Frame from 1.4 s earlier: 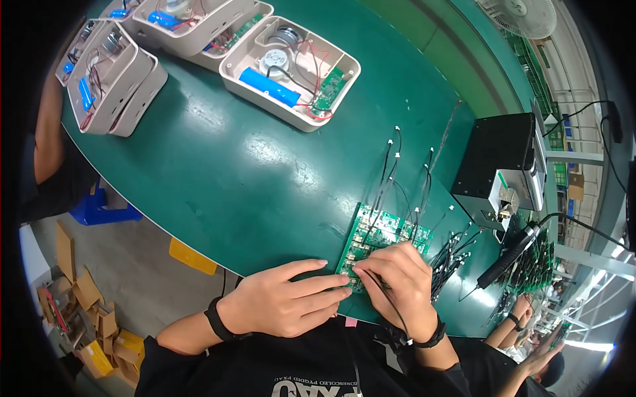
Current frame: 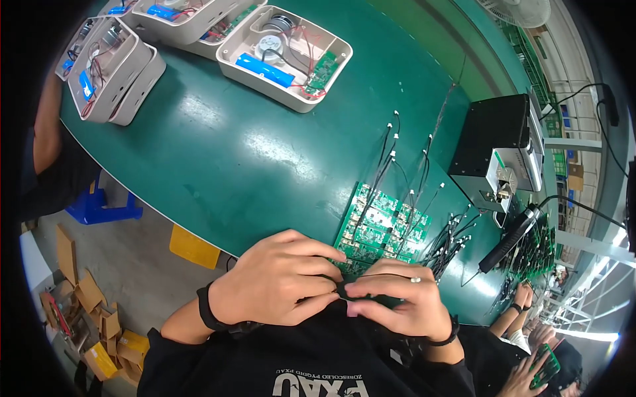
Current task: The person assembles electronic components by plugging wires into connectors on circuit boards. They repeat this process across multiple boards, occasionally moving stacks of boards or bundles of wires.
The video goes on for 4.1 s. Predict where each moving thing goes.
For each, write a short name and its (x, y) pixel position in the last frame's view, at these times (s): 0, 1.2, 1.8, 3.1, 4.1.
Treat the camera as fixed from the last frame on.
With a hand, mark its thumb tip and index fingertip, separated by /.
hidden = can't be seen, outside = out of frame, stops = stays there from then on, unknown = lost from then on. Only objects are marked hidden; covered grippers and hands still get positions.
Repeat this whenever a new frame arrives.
green circuit board panel: (382, 234) (382, 234) (382, 234) (372, 234) (410, 236)
black wire with white connectors: (376, 293) (377, 306) (381, 301) hidden (416, 272)
left hand: (331, 296)/(326, 293) (322, 280)/(330, 273) (322, 282)/(333, 274) (338, 221)/(330, 188) (390, 200)/(378, 194)
right hand: (350, 301)/(349, 288) (353, 276)/(353, 268) (355, 274)/(355, 265) (407, 245)/(420, 228) (421, 247)/(429, 241)

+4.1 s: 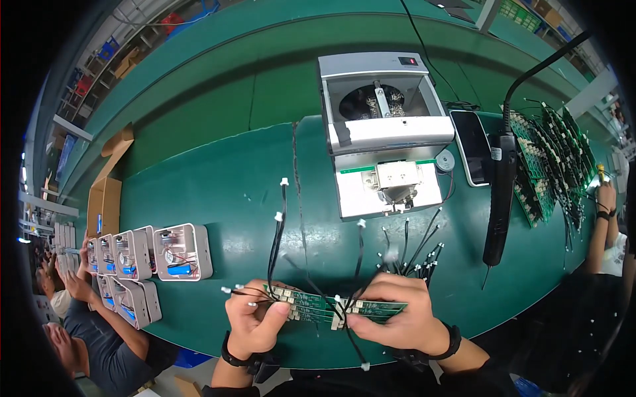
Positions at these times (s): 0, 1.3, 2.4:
green circuit board panel: (333, 310) (333, 327) (325, 343)
left hand: (283, 299)/(279, 296) (297, 316)/(298, 308) (299, 357)/(295, 335)
right hand: (346, 315)/(358, 303) (354, 327)/(360, 316) (351, 344)/(340, 335)

